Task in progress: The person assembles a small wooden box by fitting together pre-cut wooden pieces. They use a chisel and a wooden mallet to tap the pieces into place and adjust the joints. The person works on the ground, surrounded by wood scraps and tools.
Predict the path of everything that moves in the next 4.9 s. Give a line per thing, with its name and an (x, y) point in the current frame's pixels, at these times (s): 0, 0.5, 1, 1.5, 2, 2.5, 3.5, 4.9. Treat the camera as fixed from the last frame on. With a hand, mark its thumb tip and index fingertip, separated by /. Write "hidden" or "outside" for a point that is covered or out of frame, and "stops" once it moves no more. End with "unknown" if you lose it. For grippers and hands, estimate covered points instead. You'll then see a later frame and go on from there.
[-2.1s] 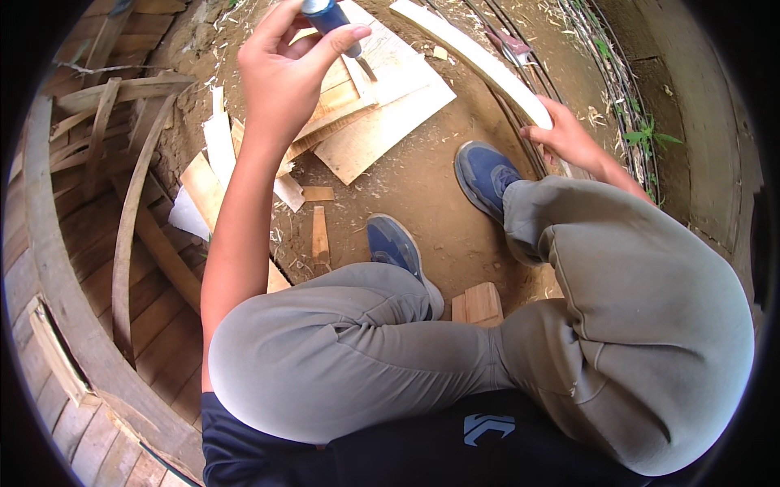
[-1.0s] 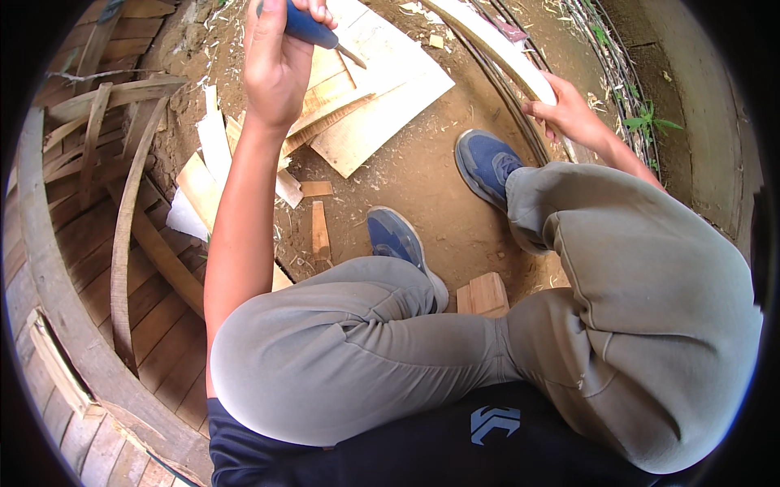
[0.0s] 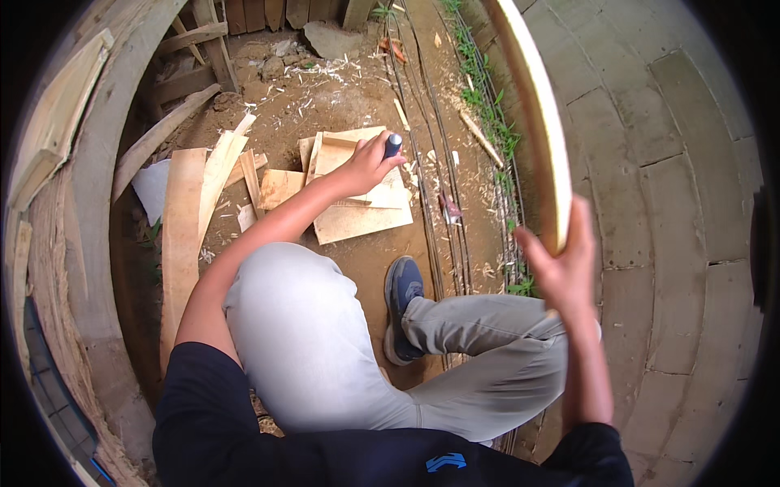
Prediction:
blue-handled chisel: (391, 149) (410, 151) (399, 147) (401, 154) (397, 151) (381, 151) (394, 135) (402, 140)
long wooden stick mallet: (545, 122) (446, 170) (542, 120) (433, 186) (437, 185) (507, 203) (523, 148) (426, 223)
right hand: (531, 231)/(550, 202) (471, 251)/(487, 242) (486, 238)/(503, 232) (458, 258)/(470, 243) (458, 255)/(473, 245) (495, 268)/(505, 252) (502, 204)/(515, 195) (442, 278)/(448, 269)

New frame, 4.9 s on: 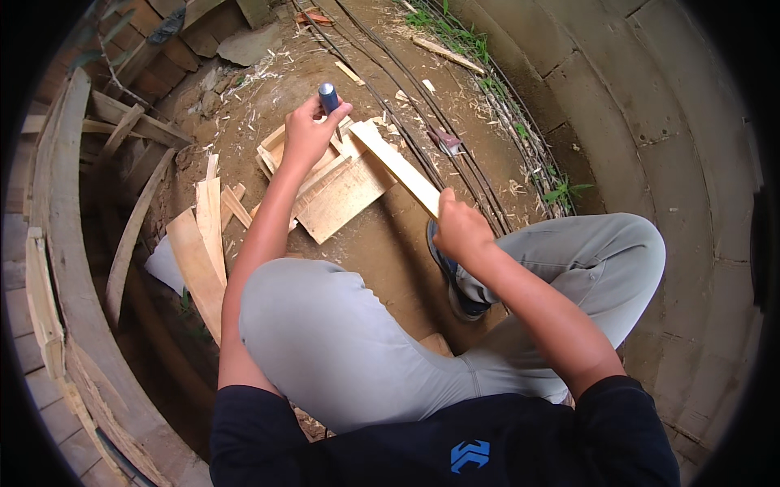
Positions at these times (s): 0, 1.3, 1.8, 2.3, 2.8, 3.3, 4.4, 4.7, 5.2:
blue-handled chisel: (331, 107) (323, 115) (335, 112) (332, 119) (347, 107) (340, 109) (313, 99) (302, 98) (248, 75)
long wooden stick mallet: (406, 174) (417, 171) (492, 30) (346, 127) (369, 115) (380, 112) (407, 169) (402, 165) (399, 162)
left hand: (355, 115)/(346, 106) (327, 104)/(322, 99) (353, 117)/(346, 112) (354, 116)/(348, 112) (362, 113)/(354, 108) (353, 112)/(346, 108) (310, 77)/(311, 82) (301, 74)/(299, 81) (253, 35)/(254, 41)
right hand: (449, 223)/(452, 211) (443, 224)/(448, 209) (459, 148)/(474, 127) (438, 190)/(446, 170) (454, 174)/(463, 154) (465, 172)/(469, 157) (441, 219)/(444, 205) (442, 219)/(445, 205) (427, 214)/(435, 200)

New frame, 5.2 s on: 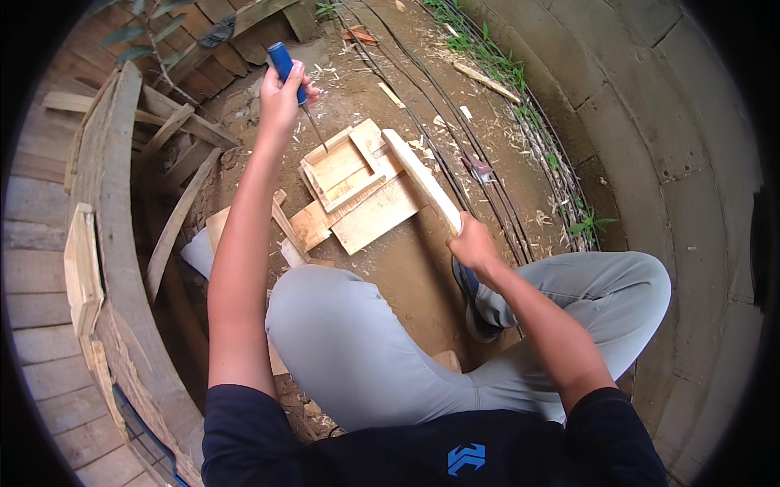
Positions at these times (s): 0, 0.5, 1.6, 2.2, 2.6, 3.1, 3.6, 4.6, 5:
blue-handled chisel: (299, 95) (281, 79) (218, 144) (211, 129) (210, 134) (220, 133) (225, 123) (263, 103) (276, 98)
long wooden stick mallet: (430, 187) (456, 205) (451, 215) stops
small wooden box: (340, 169) (340, 169) (333, 42) (331, 12) (332, 60) (336, 78) (339, 64) (416, 86) (425, 88)
thin notched wooden plank: (353, 198) (353, 198) (310, 100) (284, 65) (282, 109) (299, 121) (286, 104) (331, 106) (323, 100)
left hand: (304, 59)/(305, 64) (299, 67)/(293, 80) (247, 125)/(243, 145) (233, 102)/(239, 113) (241, 113)/(240, 128) (253, 117)/(247, 135) (251, 101)/(243, 128) (295, 100)/(276, 119) (303, 93)/(286, 114)
right hand: (454, 238)/(462, 225) (443, 217)/(463, 216) (377, 89)/(362, 84) (367, 61)/(354, 57) (357, 101)/(353, 84) (360, 110)/(357, 95) (358, 114)/(355, 101) (359, 75)/(394, 71) (370, 78)/(407, 78)

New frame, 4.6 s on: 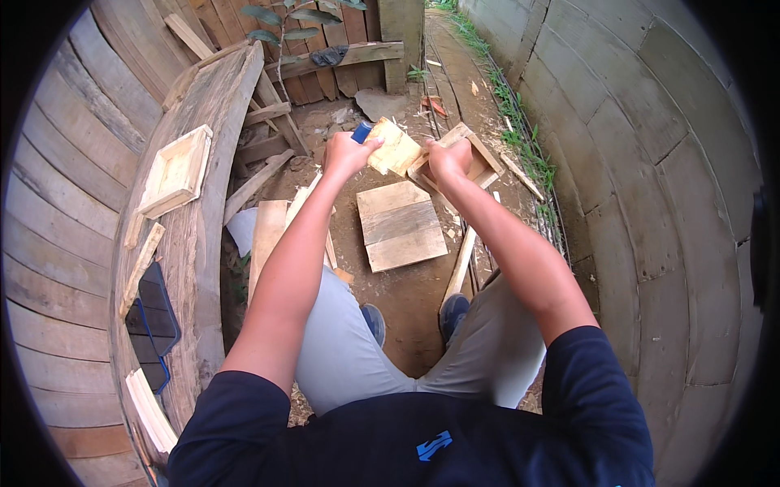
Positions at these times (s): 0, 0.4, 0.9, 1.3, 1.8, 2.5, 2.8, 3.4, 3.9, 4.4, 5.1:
blue-handled chisel: (360, 135) (373, 137) (354, 132) (357, 135) (351, 131) (320, 148) (337, 162) (343, 152) (374, 149) (368, 145) (357, 140)
small wooden box: (463, 163) (469, 167) (468, 114) (422, 106) (433, 123) (463, 96) (445, 102) (435, 121) (234, 64) (175, 117) (175, 117)
thin notched wooden plank: (412, 158) (413, 155) (410, 140) (396, 149) (405, 167) (389, 174) (402, 197) (396, 220) stops
left hand: (382, 143)/(363, 150) (392, 141)/(374, 150) (389, 133)/(375, 131) (374, 136)/(366, 147) (366, 135)/(361, 148) (336, 151)/(333, 160) (353, 169)/(344, 177) (351, 159)/(340, 169) (373, 165)/(371, 162) (370, 143)/(362, 128) (369, 151)/(363, 129)
right hand: (429, 143)/(452, 148) (435, 148)/(459, 156) (428, 124)/(448, 125) (399, 150)/(415, 134) (407, 148)/(422, 135) (445, 119)/(459, 108) (446, 142)/(453, 123) (456, 156)/(450, 137) (247, 73)/(216, 69) (160, 199)/(156, 180) (421, 184)/(414, 153)

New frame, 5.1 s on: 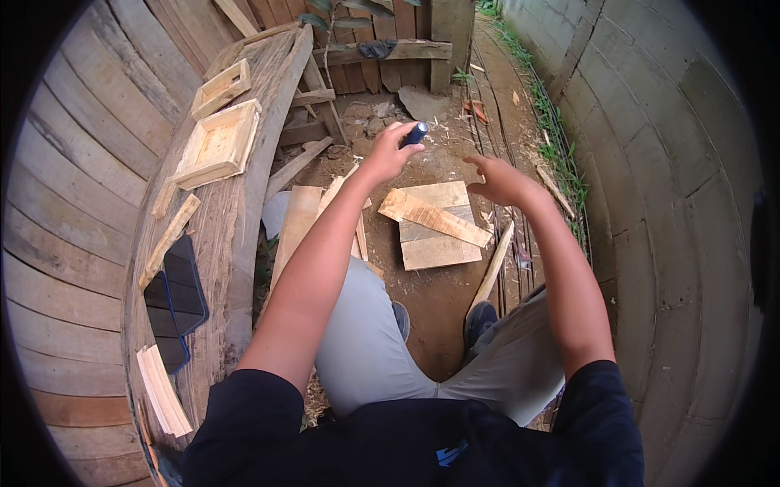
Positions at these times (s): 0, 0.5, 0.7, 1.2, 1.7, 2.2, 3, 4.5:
blue-handled chisel: (414, 135) (472, 159) (472, 166) (461, 146) (463, 120) (426, 105) (375, 121) (358, 110)
left hand: (425, 148)/(421, 125) (462, 173)/(467, 116) (461, 177)/(476, 126) (452, 143)/(466, 103) (443, 139)/(439, 139) (448, 117)/(449, 127) (379, 134)/(375, 145) (365, 123)/(361, 134)
right hand: (472, 188)/(468, 157) (461, 163)/(470, 150) (463, 168)/(477, 164) (466, 143)/(477, 149) (475, 140)/(482, 142) (449, 142)/(458, 130) (454, 242)/(467, 226) (447, 260)/(449, 254)

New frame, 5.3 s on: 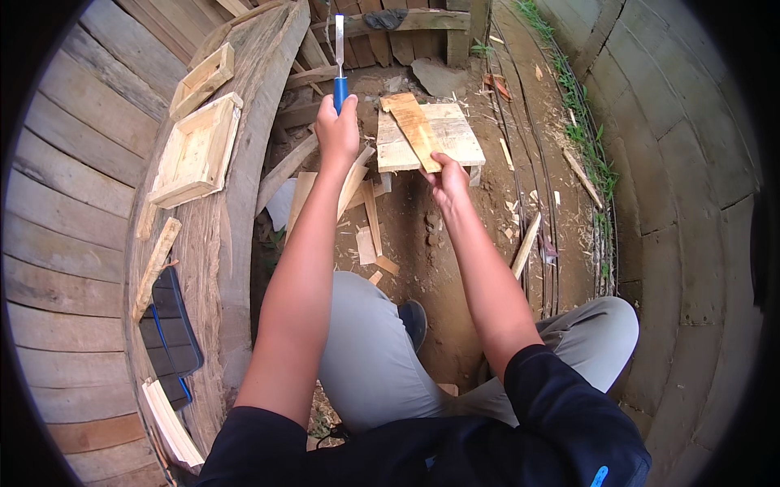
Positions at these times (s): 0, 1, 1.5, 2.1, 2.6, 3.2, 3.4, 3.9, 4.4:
blue-handled chisel: (340, 80) (347, 91) (341, 91) (329, 92) hidden hidden hidden hidden hidden
thin notched wooden plank: (414, 130) (380, 106) (380, 106) (380, 106) hidden hidden hidden hidden hidden
low square wooden stool: (429, 138) (404, 121) stops
long narrow wood strip: (372, 219) (372, 219) (373, 205) (357, 211) (364, 228) (368, 228) (366, 229) (362, 223) (357, 228)
short tapered wood offcut: (375, 278) (375, 278) (375, 278) (375, 278) (375, 278) (374, 290) (366, 276) (367, 246) (361, 249)
left hand: (352, 96)/(349, 110) (356, 103)/(348, 117) (351, 106)/(342, 120) (340, 103)/(335, 118) (345, 102)/(337, 113) (355, 110)/(344, 119) (355, 110)/(344, 120) (359, 107)/(349, 117) (366, 105)/(357, 116)
right hand: (433, 154)/(435, 154) (388, 270)/(394, 268) (383, 241)/(386, 231) (361, 257)/(365, 250) (384, 261)/(383, 255) (377, 281)/(376, 280) (378, 283)/(378, 277) (371, 259)/(384, 248) (375, 255)/(378, 252)

